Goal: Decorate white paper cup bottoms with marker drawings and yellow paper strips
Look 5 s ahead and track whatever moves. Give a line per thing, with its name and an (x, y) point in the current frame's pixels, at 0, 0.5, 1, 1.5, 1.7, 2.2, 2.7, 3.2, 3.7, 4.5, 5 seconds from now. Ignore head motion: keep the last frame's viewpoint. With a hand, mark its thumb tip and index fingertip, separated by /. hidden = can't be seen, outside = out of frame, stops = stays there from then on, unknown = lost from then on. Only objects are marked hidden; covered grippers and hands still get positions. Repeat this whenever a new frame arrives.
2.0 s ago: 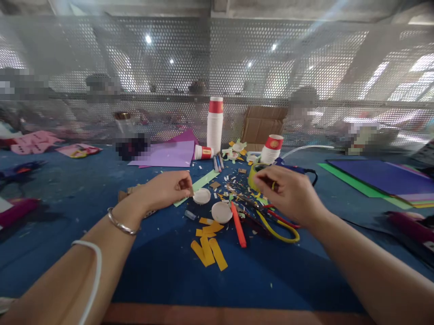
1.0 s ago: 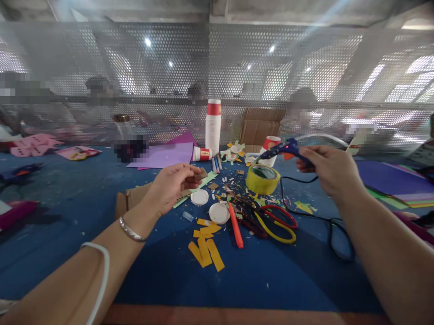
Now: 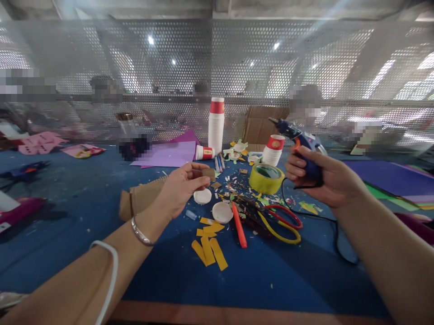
blue hot glue gun: (302, 144) (276, 155) (264, 169) (261, 174) (260, 175) (259, 176) (259, 177) (259, 177) (258, 177) (277, 164) (285, 164)
right hand: (295, 149)/(298, 156) (267, 174)/(280, 184) (256, 190)/(267, 195) (256, 192)/(260, 197) (256, 194)/(265, 201) (258, 194)/(265, 202) (258, 192)/(271, 203) (259, 193)/(271, 204) (258, 193)/(267, 202) (273, 175)/(286, 183) (286, 169)/(294, 177)

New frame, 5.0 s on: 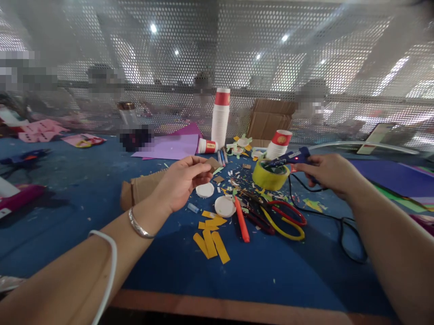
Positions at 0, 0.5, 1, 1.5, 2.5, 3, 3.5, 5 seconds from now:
blue hot glue gun: (292, 159) (283, 164) (288, 165) stops
small brown cardboard piece: (214, 164) (213, 164) (215, 167) (217, 169) (216, 170) (217, 170) (221, 175) (226, 183)
short yellow paper strip: (216, 222) (216, 222) (216, 222) (216, 222) (216, 222) (210, 223) (230, 187) (232, 189)
left hand: (212, 165)/(208, 165) (211, 166)/(206, 165) (214, 168)/(210, 168) (215, 170)/(210, 171) (215, 170)/(210, 171) (215, 170)/(210, 172) (219, 176)/(212, 177) (232, 189)/(216, 184)
right hand: (292, 165)/(300, 173) (291, 160)/(295, 157) (222, 252)/(216, 238) (222, 255)/(215, 235) (219, 221)/(217, 222) (224, 223)/(219, 226) (234, 188)/(239, 192) (235, 187)/(239, 188)

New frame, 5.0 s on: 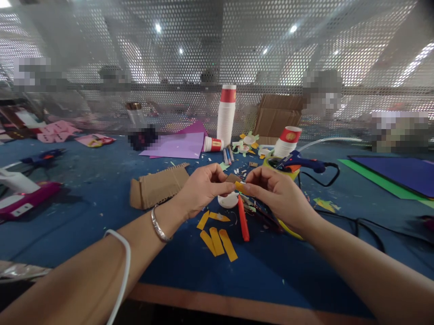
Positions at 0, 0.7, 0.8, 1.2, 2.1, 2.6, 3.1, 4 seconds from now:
blue hot glue gun: (298, 162) (298, 162) (298, 162) (298, 162) (298, 162) (298, 162) (297, 160) (328, 128)
small brown cardboard piece: (233, 181) (235, 184) (236, 183) (233, 179) (237, 182) (236, 180) (229, 175) (224, 170)
short yellow paper strip: (239, 187) (241, 195) (241, 195) (238, 190) (237, 191) (236, 193) (226, 188) (221, 181)
left hand: (239, 187)/(223, 182) (242, 194)/(227, 186) (242, 192)/(227, 184) (237, 184)/(230, 181) (239, 180)/(234, 177) (238, 180)/(233, 172) (232, 170)/(229, 171) (224, 162)/(223, 167)
right hand: (242, 185)/(246, 186) (239, 189)/(243, 194) (239, 187)/(243, 194) (244, 181)/(242, 184) (242, 190)/(243, 192) (250, 183)/(250, 187) (307, 156)/(310, 158) (341, 141)/(343, 141)

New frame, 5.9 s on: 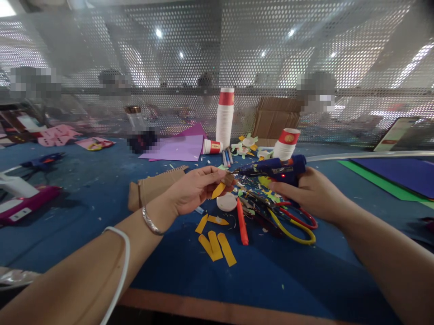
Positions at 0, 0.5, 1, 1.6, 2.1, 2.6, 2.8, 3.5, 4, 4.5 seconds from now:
blue hot glue gun: (279, 169) (279, 169) (279, 169) (278, 169) (278, 170) (285, 163) (302, 153) (297, 165) stops
small brown cardboard piece: (229, 180) (230, 181) (229, 181) (229, 181) (229, 181) (226, 175) stops
left hand: (229, 171)/(226, 177) (229, 172)/(224, 178) (229, 172)/(224, 178) (230, 172)/(224, 177) (230, 174)/(223, 176) (226, 170)/(223, 172) (222, 167)/(222, 169) (222, 168)/(225, 171) (220, 166)/(223, 169) (224, 169)/(226, 172)
right hand: (269, 182)/(278, 191) (271, 182)/(291, 197) (272, 183)/(294, 197) (272, 183)/(292, 196) (272, 183)/(290, 198) (271, 179)/(282, 188) (282, 169)/(297, 180) (300, 161)/(305, 163) (236, 223)/(234, 217) (224, 255)/(222, 239)

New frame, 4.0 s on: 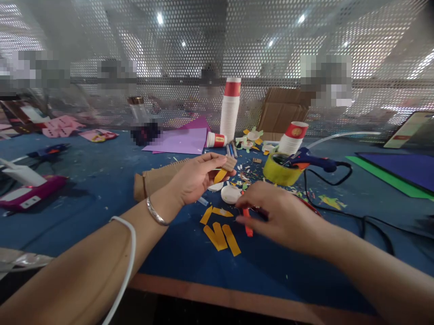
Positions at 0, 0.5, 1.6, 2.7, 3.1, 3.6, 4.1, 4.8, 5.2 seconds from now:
small brown cardboard piece: (230, 163) (232, 166) (232, 168) (242, 186) (244, 185) stops
short yellow paper strip: (220, 175) (223, 178) (223, 179) (231, 192) hidden hidden hidden hidden hidden
long yellow paper strip: (231, 239) (233, 242) (239, 253) (256, 177) (256, 176) (258, 176) (258, 176) (260, 172) (261, 173)
left hand: (226, 158)/(229, 161) (230, 161)/(232, 164) (230, 163)/(235, 165) (251, 179)/(247, 179) (251, 186)/(245, 180) (252, 184)/(242, 181) (253, 182)/(244, 183) (255, 181)/(246, 183) (258, 183)/(247, 185)
right hand: (241, 214)/(239, 209) (229, 245)/(227, 230) (240, 251)/(236, 240) (252, 176)/(256, 179) (252, 176)/(257, 180) (253, 175)/(257, 179) (251, 175)/(256, 180) (249, 179)/(250, 184) (250, 179)/(251, 186)

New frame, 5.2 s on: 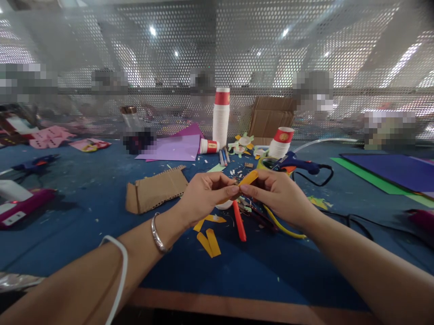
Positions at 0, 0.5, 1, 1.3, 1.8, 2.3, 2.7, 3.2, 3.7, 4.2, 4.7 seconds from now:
small brown cardboard piece: (237, 191) (236, 193) (236, 192) (238, 192) (238, 192) (238, 192) (237, 192) (237, 191) (224, 178) (231, 182) (236, 186)
short yellow paper strip: hidden (225, 201) (226, 203) (228, 204) (230, 204) (228, 204) (226, 204) (226, 203) (217, 188) (224, 192) (229, 197)
long yellow paper strip: (249, 179) (248, 179) (247, 177) (246, 176) (246, 175) (246, 178) (246, 178) (243, 177) (228, 161) (236, 167) (240, 170)
left hand: (246, 189)/(237, 190) (243, 184)/(237, 191) (244, 187)/(236, 190) (245, 187)/(236, 189) (245, 185)/(236, 187) (246, 187)/(236, 189) (245, 186)/(236, 188) (243, 185)/(233, 187) (229, 170)/(223, 173) (236, 175)/(228, 178) (242, 182)/(232, 183)
right hand: (239, 185)/(241, 192) (238, 187)/(239, 192) (238, 186)/(242, 192) (240, 184)/(247, 192) (240, 182)/(250, 191) (243, 178)/(248, 186) (242, 178)/(248, 186) (241, 180)/(246, 186) (238, 189)/(241, 193) (239, 181)/(240, 185) (240, 182)/(242, 189)

